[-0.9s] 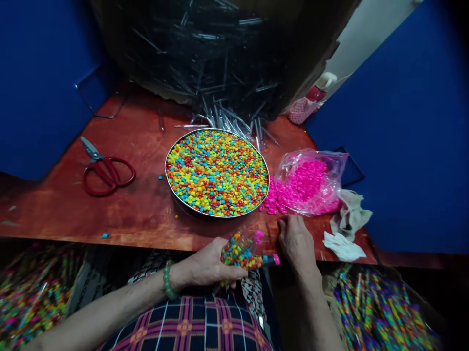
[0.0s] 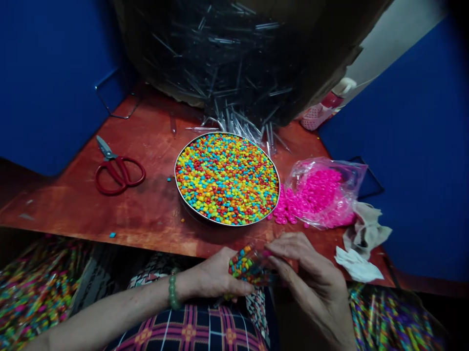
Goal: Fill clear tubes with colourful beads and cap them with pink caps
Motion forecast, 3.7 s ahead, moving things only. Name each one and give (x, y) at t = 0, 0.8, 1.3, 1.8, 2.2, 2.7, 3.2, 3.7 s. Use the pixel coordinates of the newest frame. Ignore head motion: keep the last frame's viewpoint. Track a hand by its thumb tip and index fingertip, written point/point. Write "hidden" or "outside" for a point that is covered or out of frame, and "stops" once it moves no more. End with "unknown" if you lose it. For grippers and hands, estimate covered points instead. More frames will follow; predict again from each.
bunch of bead-filled clear tubes: (248, 266) (247, 269) (261, 262) (259, 259) (253, 260) (247, 264) (249, 258) (250, 256)
small pink cap: hidden hidden hidden hidden (294, 230) (287, 236) (280, 243) (272, 250)
left hand: (259, 297)/(253, 286) (253, 296)/(246, 288) (265, 289)/(260, 280) (268, 286)/(262, 280) (255, 288)/(259, 283) (264, 291)/(262, 281) (265, 290)/(260, 278) (264, 282)/(258, 285)
right hand: (271, 260)/(267, 253) (263, 270)/(264, 265) (292, 256)/(290, 245) (283, 221)/(282, 222) (292, 232)/(288, 224) (264, 261)/(260, 260) (263, 261)/(259, 257) (274, 256)/(273, 253)

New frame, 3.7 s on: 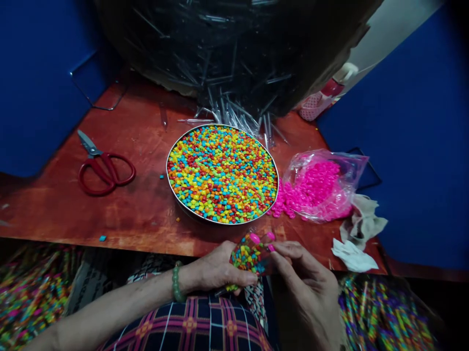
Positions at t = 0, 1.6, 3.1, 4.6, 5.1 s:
bunch of bead-filled clear tubes: (248, 255) (258, 267) (248, 277) (245, 283) (244, 289)
small pink cap: hidden hidden (261, 239) (260, 253) (257, 259)
left hand: (263, 282)/(256, 284) (265, 295)/(257, 294) (248, 309)/(255, 294) (248, 319)/(247, 308) (247, 331)/(244, 316)
right hand: (273, 255)/(272, 252) (293, 253)/(287, 246) (263, 239)/(256, 238) (260, 252)/(253, 252) (257, 261)/(254, 266)

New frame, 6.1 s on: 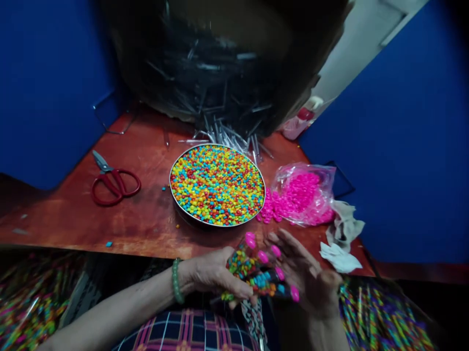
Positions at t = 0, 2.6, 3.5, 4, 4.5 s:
bunch of empty clear tubes: hidden hidden (163, 125) (175, 129) (194, 135)
left hand: (252, 299)/(258, 295) (187, 141)/(190, 141) (164, 134)/(159, 132) (171, 135)/(170, 137) (192, 145)/(190, 146)
right hand: (310, 264)/(278, 235) (252, 167)/(249, 168) (258, 156)/(255, 155) (234, 145)/(242, 148) (210, 147)/(212, 147)

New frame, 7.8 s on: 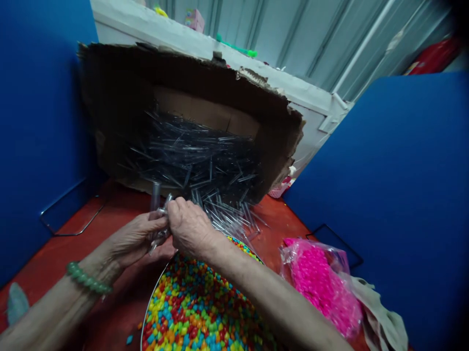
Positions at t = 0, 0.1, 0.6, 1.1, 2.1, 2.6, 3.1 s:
bunch of empty clear tubes: (158, 216) (167, 219) (178, 221) (180, 217) (243, 292) (220, 289) (228, 321)
bunch of empty clear tubes: hidden hidden (249, 212) (250, 204) (294, 307) (279, 294) (328, 347)
left hand: (177, 221)/(173, 219) (184, 220)/(184, 218) (189, 233)/(186, 236) (192, 223)/(190, 227) (278, 322)/(265, 308) (241, 303)/(234, 300) outside/(242, 334)
right hand: (172, 223)/(167, 217) (187, 213)/(185, 209) (245, 217)/(249, 215) (245, 208)/(249, 208) (262, 328)/(264, 305) (257, 287)/(259, 283) outside

